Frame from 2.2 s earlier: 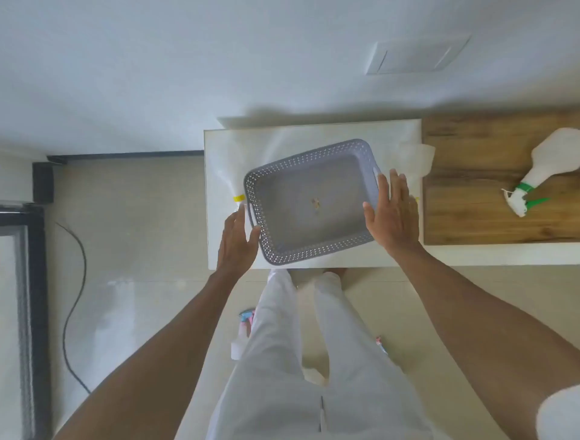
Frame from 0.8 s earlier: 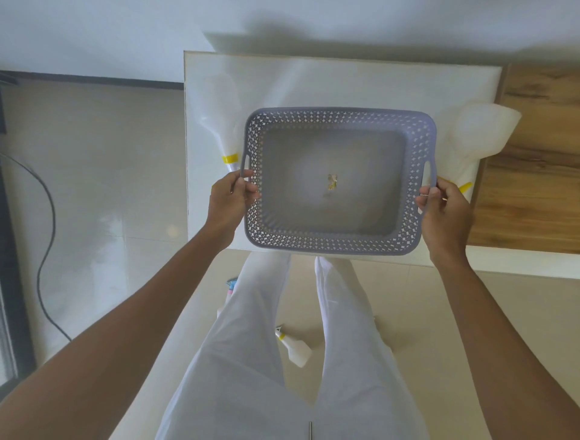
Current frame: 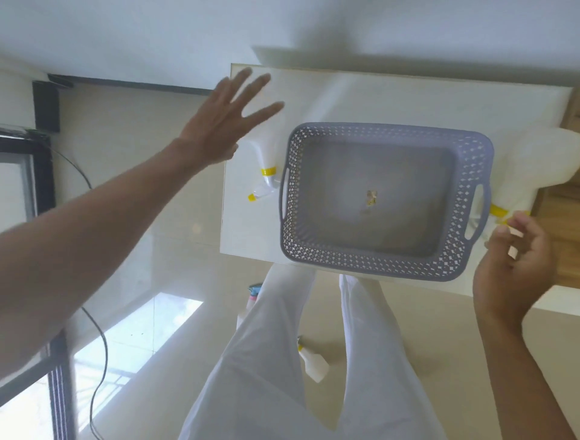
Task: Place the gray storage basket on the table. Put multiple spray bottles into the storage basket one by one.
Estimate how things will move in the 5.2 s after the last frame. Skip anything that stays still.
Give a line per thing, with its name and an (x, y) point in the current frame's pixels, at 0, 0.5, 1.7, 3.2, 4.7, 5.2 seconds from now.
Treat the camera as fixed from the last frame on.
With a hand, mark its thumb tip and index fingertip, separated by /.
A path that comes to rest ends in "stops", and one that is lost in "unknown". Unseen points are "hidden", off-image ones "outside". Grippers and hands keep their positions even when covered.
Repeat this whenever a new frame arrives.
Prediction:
spray bottle with yellow nozzle: (265, 152) (213, 111) (322, 151) hidden (325, 158) (325, 158)
spray bottle with blue nozzle and yellow trigger: (530, 172) (530, 172) (530, 172) (530, 172) (348, 230) (315, 226)
left hand: (228, 139)/(273, 97) (205, 137)/(202, 76) (330, 172)/(305, 148) (529, 160)/outside (355, 256)/(322, 213) (320, 245)/(297, 206)
right hand: (508, 228)/(515, 215) (451, 196)/(455, 182) (323, 160)/(334, 138) outside (350, 251)/(365, 224) (316, 245)/(320, 221)

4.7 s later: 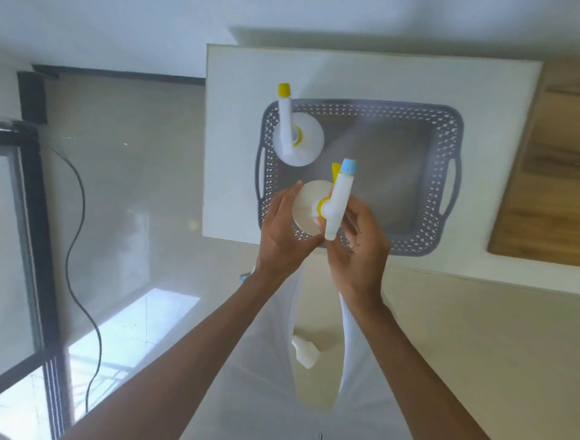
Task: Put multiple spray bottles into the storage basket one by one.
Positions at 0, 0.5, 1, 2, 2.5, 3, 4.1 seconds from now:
spray bottle with blue nozzle and yellow trigger: (323, 207) (293, 206) stops
spray bottle with green collar and trigger: outside outside outside outside hidden hidden (357, 144)
left hand: (328, 231)/(296, 190) (296, 224)/(274, 186) (292, 231)/(272, 196) unknown
right hand: (322, 225)/(335, 198) (291, 223)/(294, 198) (290, 221)/(297, 199) unknown

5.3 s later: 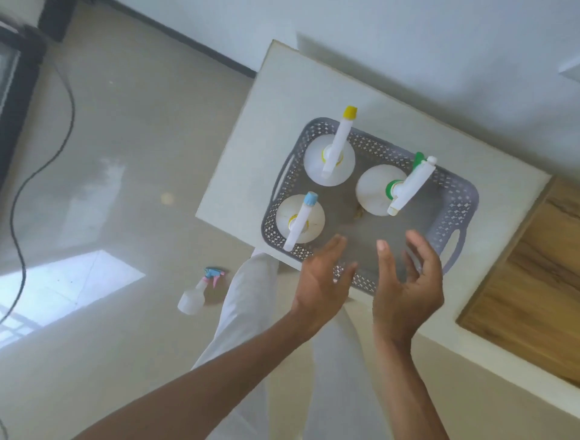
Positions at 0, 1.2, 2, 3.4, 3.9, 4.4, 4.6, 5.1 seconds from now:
spray bottle with blue head and pink trigger: (197, 295) (197, 295) (159, 300) (357, 252) (349, 252) (355, 256) stops
left hand: (353, 266)/(345, 242) (184, 316)/(171, 303) (189, 318)/(147, 317) (356, 279)/(333, 240) (339, 270)/(330, 240) (331, 287)/(326, 242) (315, 318)/(330, 287) (312, 424)/(323, 421)
right hand: (386, 244)/(411, 235) (174, 277)/(170, 277) (150, 309)/(158, 297) (353, 264)/(365, 252) (343, 262)/(356, 253) (346, 276)/(388, 268) (358, 331)/(394, 334) outside

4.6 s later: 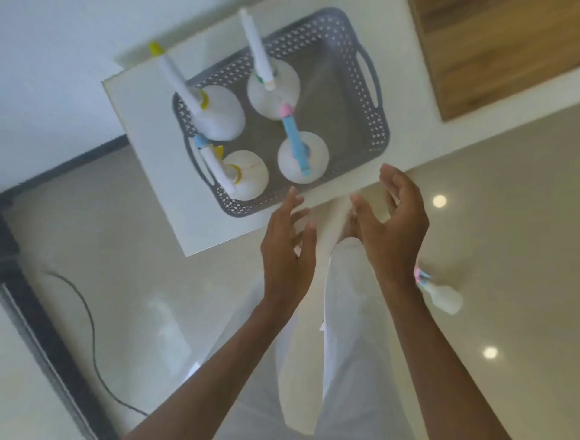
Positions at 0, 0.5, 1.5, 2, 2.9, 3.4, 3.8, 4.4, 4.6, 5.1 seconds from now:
spray bottle with pink head and blue trigger: (440, 294) (440, 294) (441, 305) (474, 306) (455, 162) (347, 67) (319, 62) (316, 60) (318, 56) (326, 48)
left hand: (309, 222)/(294, 188) (413, 306)/(420, 296) (438, 311)/(452, 307) (495, 315)/(479, 296) (465, 204)/(418, 146) (371, 86)/(320, 88) (346, 75)/(313, 81) (333, 91)/(313, 91) (343, 93)/(323, 88) (320, 280)/(318, 271)
right hand: (355, 198)/(382, 171) (441, 333)/(457, 326) (443, 352)/(450, 352) (495, 369)/(500, 364) (484, 167)/(516, 131) (371, 52)/(373, 30) (338, 44)/(334, 24) (327, 52)/(332, 29) (323, 54)/(329, 24) (370, 161)/(379, 138)

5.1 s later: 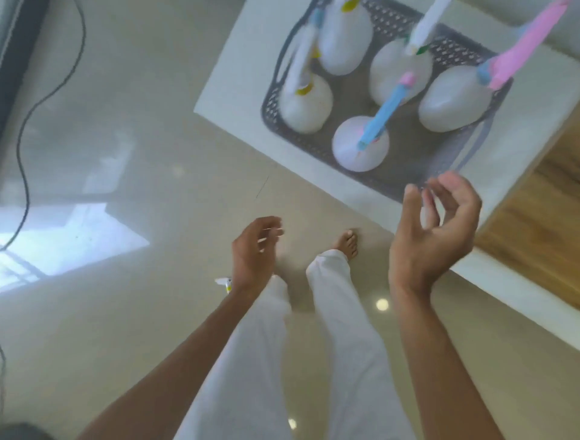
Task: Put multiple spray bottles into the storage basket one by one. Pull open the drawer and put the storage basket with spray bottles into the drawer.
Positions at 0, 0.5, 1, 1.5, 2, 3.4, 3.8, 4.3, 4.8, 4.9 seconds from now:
spray bottle with white head and yellow collar: (225, 285) (225, 285) (240, 299) (227, 268) (257, 239) (420, 166) stops
left hand: (263, 238)/(270, 231) (194, 329)/(198, 323) (251, 310)/(235, 315) (220, 306)/(204, 285) (250, 305)/(217, 232) (347, 179)/(353, 168) (184, 114)/(183, 94) (198, 128)/(203, 108) (196, 133)/(207, 105) (196, 132)/(208, 105)
right hand: (403, 196)/(427, 189) (256, 266)/(250, 251) (266, 251)/(251, 249) (215, 271)/(211, 259) (225, 255)/(238, 242) (411, 160)/(433, 163) (371, 208)/(406, 212) (301, 220)/(331, 211) (283, 207)/(324, 185) (281, 207)/(322, 186)

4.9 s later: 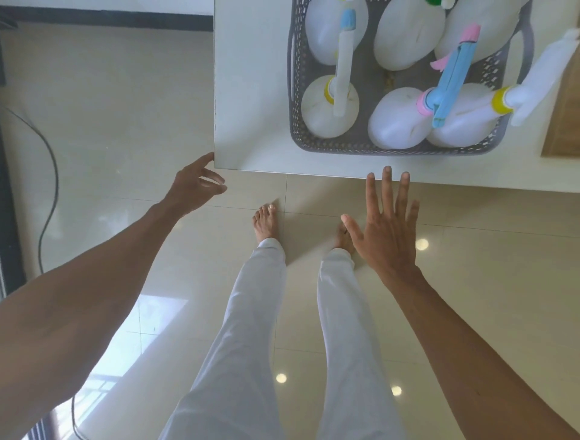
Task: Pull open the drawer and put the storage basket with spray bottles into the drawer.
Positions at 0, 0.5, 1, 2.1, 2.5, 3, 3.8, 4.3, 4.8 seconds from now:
gray perforated storage basket: (404, 65) (404, 65) (404, 65) (404, 65) (404, 65) (404, 65) (404, 65) (404, 86) (377, 209)
spray bottle with yellow nozzle: (332, 27) (332, 27) (332, 27) (332, 27) (332, 27) (332, 27) (332, 27) (332, 27) (309, 166)
spray bottle with blue nozzle and yellow trigger: (333, 98) (333, 98) (333, 98) (333, 98) (333, 98) (333, 98) (333, 98) (333, 98) (307, 243)
spray bottle with green collar and trigger: (412, 29) (412, 29) (412, 29) (412, 29) (412, 29) (412, 29) (412, 29) (412, 29) (386, 171)
spray bottle with blue head and pink trigger: (412, 111) (412, 111) (412, 111) (412, 111) (412, 111) (412, 111) (412, 111) (412, 111) (383, 256)
spray bottle with pink head and blue trigger: (488, 22) (488, 22) (488, 22) (488, 22) (488, 22) (488, 22) (488, 22) (488, 22) (449, 166)
spray bottle with white head and yellow collar: (478, 110) (478, 110) (478, 110) (478, 110) (478, 110) (478, 110) (478, 110) (478, 110) (444, 253)
white drawer: hidden (361, 191) (361, 210) (355, 247) (357, 267) (360, 273) (372, 275) stops
left hand: (225, 188)/(222, 156) (213, 203)/(212, 175) (328, 252)/(318, 213) (329, 325)/(317, 284) (325, 358)/(314, 315) (321, 357)/(312, 316) (297, 54)/(300, 56) (282, 91)/(297, 90) (269, 209)/(283, 206)
right hand: (347, 216)/(377, 176) (353, 230)/(382, 194) (348, 260)/(371, 223) (353, 329)/(373, 293) (350, 365)/(368, 325) (350, 370)/(367, 330) (554, 53)/(528, 71) (515, 97)/(508, 104) (489, 213)/(472, 217)

